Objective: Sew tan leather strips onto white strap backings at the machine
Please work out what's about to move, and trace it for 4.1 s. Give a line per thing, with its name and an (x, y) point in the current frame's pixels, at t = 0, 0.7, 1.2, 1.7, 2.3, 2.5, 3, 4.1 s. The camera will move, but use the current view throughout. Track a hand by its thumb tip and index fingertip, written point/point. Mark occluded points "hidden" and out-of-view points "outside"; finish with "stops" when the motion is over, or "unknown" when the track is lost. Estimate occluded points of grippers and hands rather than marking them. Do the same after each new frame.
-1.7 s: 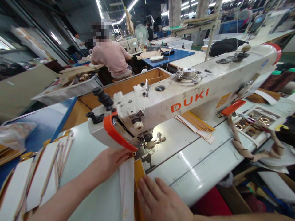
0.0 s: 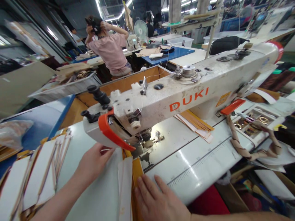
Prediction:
zipper panel with white-backed strips: (131, 190) (134, 211) (139, 217) (138, 210) (138, 204) (139, 202) (139, 202) (140, 216)
left hand: (113, 147)/(113, 146) (109, 207)/(133, 191) (136, 200)/(144, 178) (132, 192)/(141, 173) (132, 190)/(141, 169) (132, 189)/(141, 169) (133, 189)/(142, 168) (137, 187)/(143, 168)
right hand: (137, 207)/(134, 188) (145, 213)/(136, 188) (142, 214)/(134, 189) (143, 216)/(135, 188) (142, 218)/(136, 191) (142, 220)/(136, 191) outside/(135, 190) (142, 192)/(148, 192)

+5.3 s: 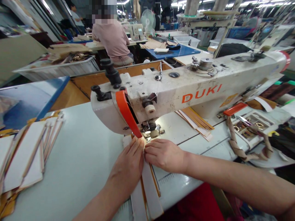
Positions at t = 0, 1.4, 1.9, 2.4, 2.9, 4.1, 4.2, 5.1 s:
zipper panel with white-backed strips: (143, 181) (141, 172) (143, 178) (142, 177) (141, 197) (141, 187) (140, 187) (140, 200)
left hand: (141, 154)/(146, 143) outside/(159, 206) (140, 167)/(146, 150) (140, 156)/(146, 143) (136, 177)/(144, 160) (135, 177)/(144, 158) (135, 177)/(144, 158) (139, 171)/(146, 158)
right hand: (146, 159)/(150, 160) (172, 203)/(177, 201) (160, 200)/(156, 188) (151, 183)/(152, 178) (148, 201)/(146, 192) (146, 201)/(146, 191) (146, 202)/(146, 192) (145, 178)/(147, 177)

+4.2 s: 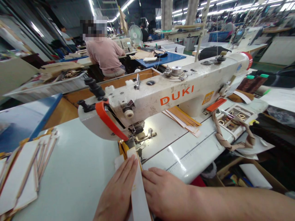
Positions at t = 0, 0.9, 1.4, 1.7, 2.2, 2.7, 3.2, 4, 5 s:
zipper panel with white-backed strips: (136, 192) (136, 204) (137, 186) (138, 186) (138, 183) (134, 173) stops
left hand: (130, 182)/(138, 163) (133, 176)/(141, 162) (136, 162)/(140, 150) (135, 159)/(139, 148) (135, 157)/(139, 146) (152, 210)/(150, 189) outside/(157, 204) outside/(159, 205) outside/(156, 202)
right hand: (142, 205)/(142, 196) (139, 181)/(142, 181) (140, 165)/(146, 165) (140, 162)/(145, 163) (140, 161)/(144, 161) (160, 184)/(153, 181) (165, 199)/(161, 196) (166, 200)/(161, 196) (163, 202)/(163, 199)

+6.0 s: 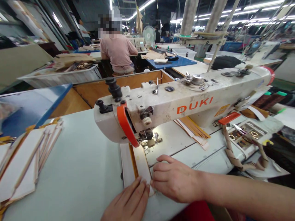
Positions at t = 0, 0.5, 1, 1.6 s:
zipper panel with white-backed strips: (135, 166) (131, 151) (133, 144) (111, 188)
left hand: (140, 204)/(150, 192) (133, 164)/(141, 159) (132, 152)/(139, 147) outside/(101, 207)
right hand: (156, 189)/(159, 189) (145, 158)/(149, 159) (145, 152)/(149, 155) (136, 207)/(130, 206)

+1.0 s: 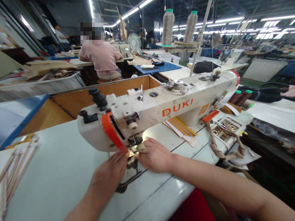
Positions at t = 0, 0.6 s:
zipper panel with white-backed strips: (124, 153) (101, 206)
left hand: (123, 162)/(130, 156) outside
right hand: (136, 160)/(141, 162) (130, 220)/(123, 220)

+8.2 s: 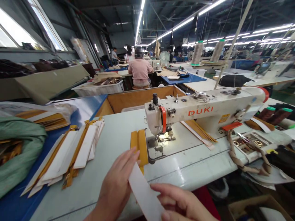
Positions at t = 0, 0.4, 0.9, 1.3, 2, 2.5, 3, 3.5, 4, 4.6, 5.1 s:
tan leather zipper panel: (139, 149) (138, 154) (140, 156) (141, 159) (159, 182) (155, 181) (153, 179) (153, 176) (153, 174) (152, 176) (153, 181)
white-backed tan leather strip: (145, 193) (135, 158) (135, 159) (136, 160) (155, 183) (157, 179) (158, 177) (157, 173) (157, 170) (157, 171) (158, 179)
left hand: (134, 167)/(140, 153) (130, 145)/(132, 133) (132, 153)/(137, 141) (132, 153)/(139, 143) (151, 164)/(157, 155) (150, 159)/(157, 152) (150, 159)/(156, 152) (150, 160)/(157, 152) (150, 161)/(157, 151) (150, 159)/(157, 151) (151, 157)/(157, 152)
right hand: (160, 219)/(148, 186) (142, 172)/(139, 155) (142, 167)/(140, 164) (140, 157)/(139, 153) (160, 193)/(155, 179) (162, 212)/(158, 183) (162, 181)/(159, 174) (162, 182)/(159, 175) (162, 183)/(159, 176) (161, 182)/(160, 176) (161, 171)/(161, 171)

